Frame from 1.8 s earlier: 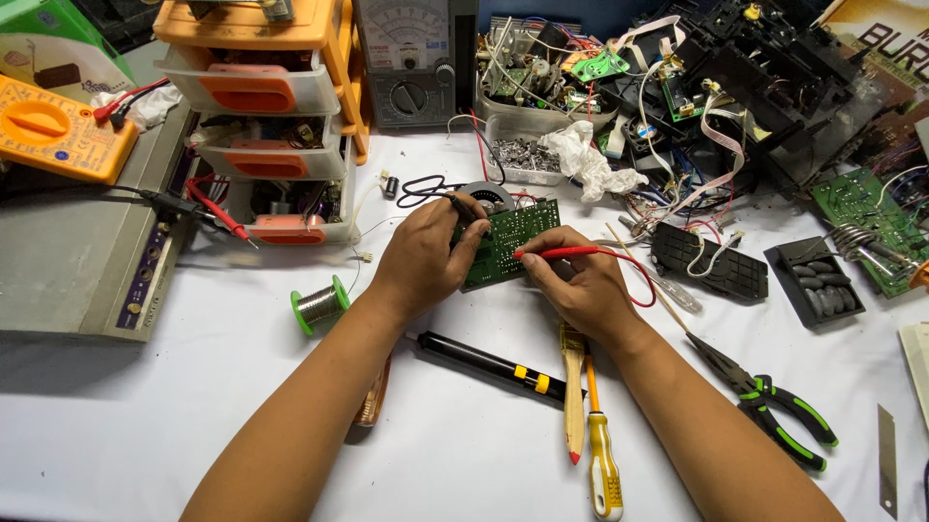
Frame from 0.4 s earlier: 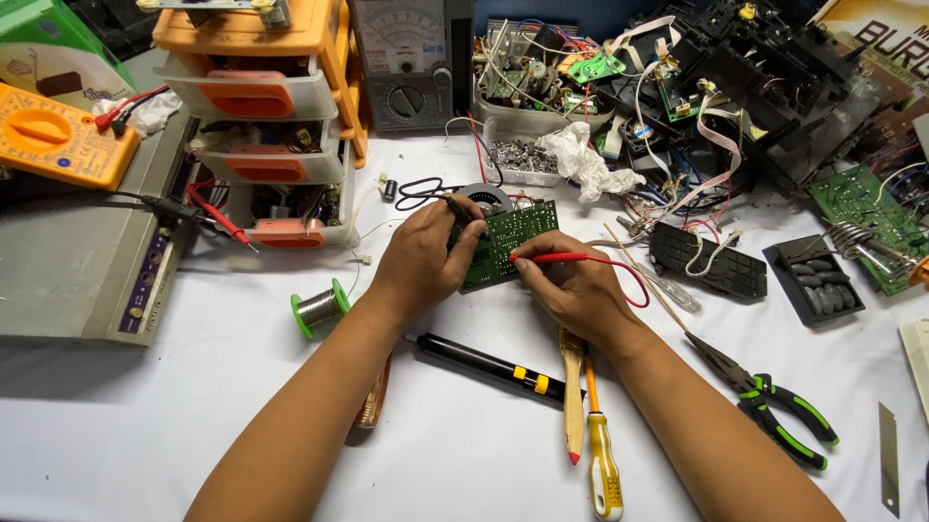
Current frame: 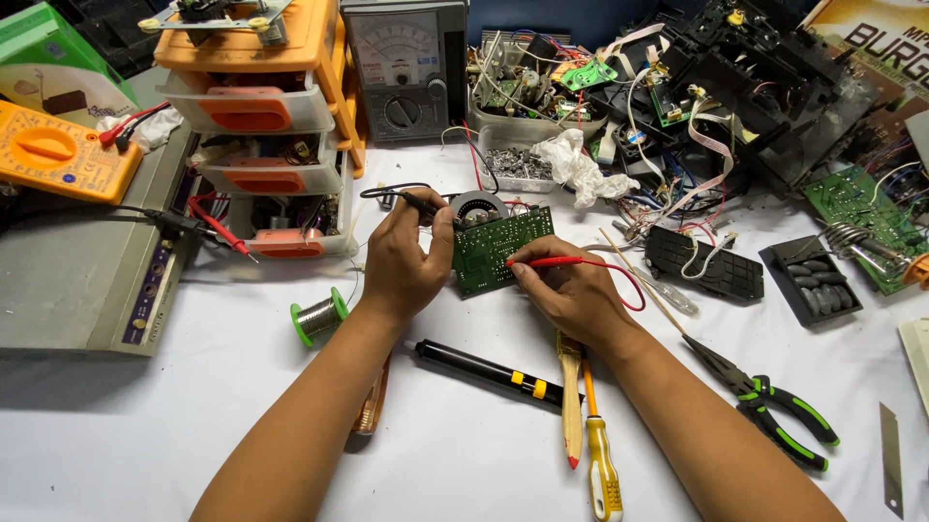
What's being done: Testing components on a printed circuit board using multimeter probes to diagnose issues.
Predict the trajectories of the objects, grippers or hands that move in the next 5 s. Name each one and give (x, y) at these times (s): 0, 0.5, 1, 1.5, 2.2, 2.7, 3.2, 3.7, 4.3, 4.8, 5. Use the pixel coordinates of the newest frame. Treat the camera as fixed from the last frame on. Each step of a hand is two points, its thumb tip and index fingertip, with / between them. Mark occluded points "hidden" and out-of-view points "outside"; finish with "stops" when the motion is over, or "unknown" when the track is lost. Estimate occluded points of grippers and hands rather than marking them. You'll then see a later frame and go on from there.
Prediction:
red multimeter probe: (549, 261) (549, 261) (548, 262) (555, 253) (556, 239) (555, 240) (555, 240) (557, 256) (545, 259) stops
right hand: (515, 268)/(513, 263) (514, 268)/(512, 264) (513, 268)/(511, 262) (517, 259)/(516, 248) (524, 238)/(527, 227) (525, 236)/(526, 227) (525, 237)/(526, 228) (522, 255)/(526, 246) (511, 262)/(510, 253) stops

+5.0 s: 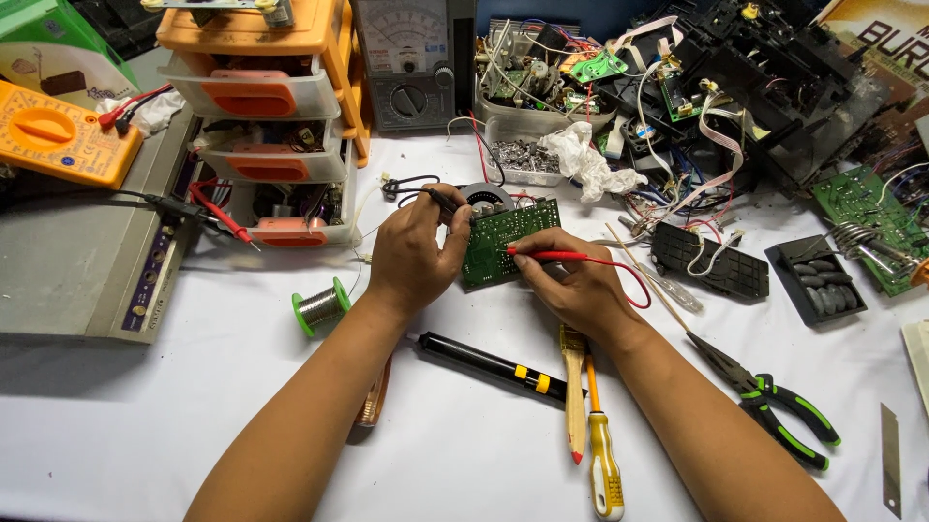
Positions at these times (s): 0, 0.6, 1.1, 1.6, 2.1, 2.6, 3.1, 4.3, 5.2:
red multimeter probe: (552, 255) (551, 256) (550, 258) (548, 258) (553, 270) (542, 272) (539, 273) (590, 231) (603, 220)
right hand: (518, 255)/(517, 248) (517, 257)/(514, 249) (517, 254)/(513, 248) (517, 256)/(514, 250) (519, 268)/(516, 263) (514, 279)/(508, 273) (514, 279)/(505, 275) (558, 227)/(560, 222) (575, 215)/(577, 210)

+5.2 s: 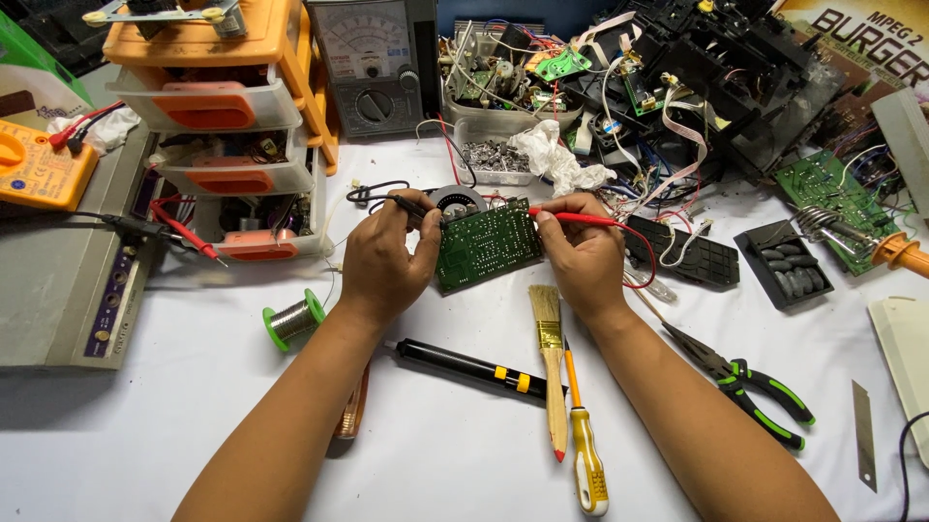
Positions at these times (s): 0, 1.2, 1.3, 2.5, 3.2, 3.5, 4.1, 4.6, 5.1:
black multimeter probe: (411, 206) (412, 206) (411, 206) (427, 215) stops
left hand: (433, 215)/(426, 210) (433, 215)/(426, 211) (433, 214)/(427, 210) (450, 217)/(448, 212) stops

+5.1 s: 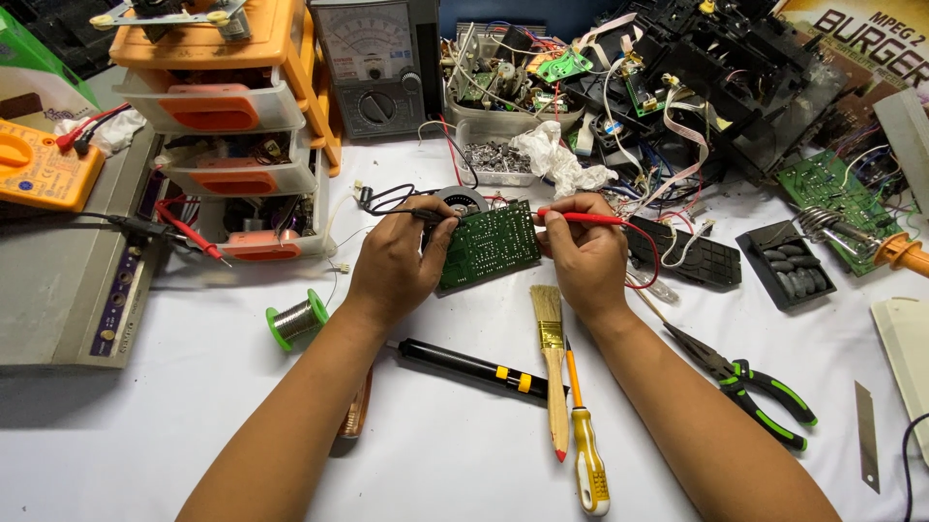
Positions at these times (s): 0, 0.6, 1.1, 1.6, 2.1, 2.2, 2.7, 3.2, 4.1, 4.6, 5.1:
red multimeter probe: (581, 218) (577, 218) (580, 217) (580, 218) (580, 219) (580, 219) (563, 225) (560, 227) (574, 224) (562, 230) (559, 231)
right hand: (550, 213)/(551, 210) (550, 214)/(551, 211) (550, 213)/(551, 211) (550, 213)/(551, 212) (550, 215)/(549, 213) (551, 215)/(550, 214) (534, 218)/(534, 213) (528, 218)/(526, 211) (546, 218)/(544, 215) (534, 229)/(532, 223) (531, 230)/(529, 223)

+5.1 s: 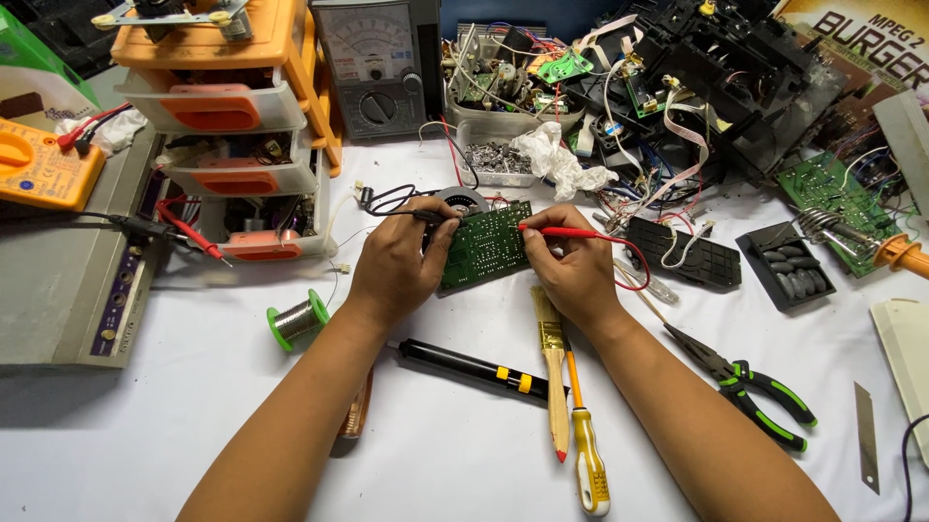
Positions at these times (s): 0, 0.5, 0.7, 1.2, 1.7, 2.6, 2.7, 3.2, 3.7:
black multimeter probe: (428, 216) (429, 216) (429, 217) (429, 219) (441, 227) stops
left hand: (452, 220)/(450, 215) (452, 218)/(450, 215) (452, 218)/(450, 214) (454, 222)/(452, 217) (465, 232)/(463, 226) (465, 230)/(465, 227) (465, 230)/(465, 226) (464, 230)/(464, 226) (465, 237)/(464, 226)

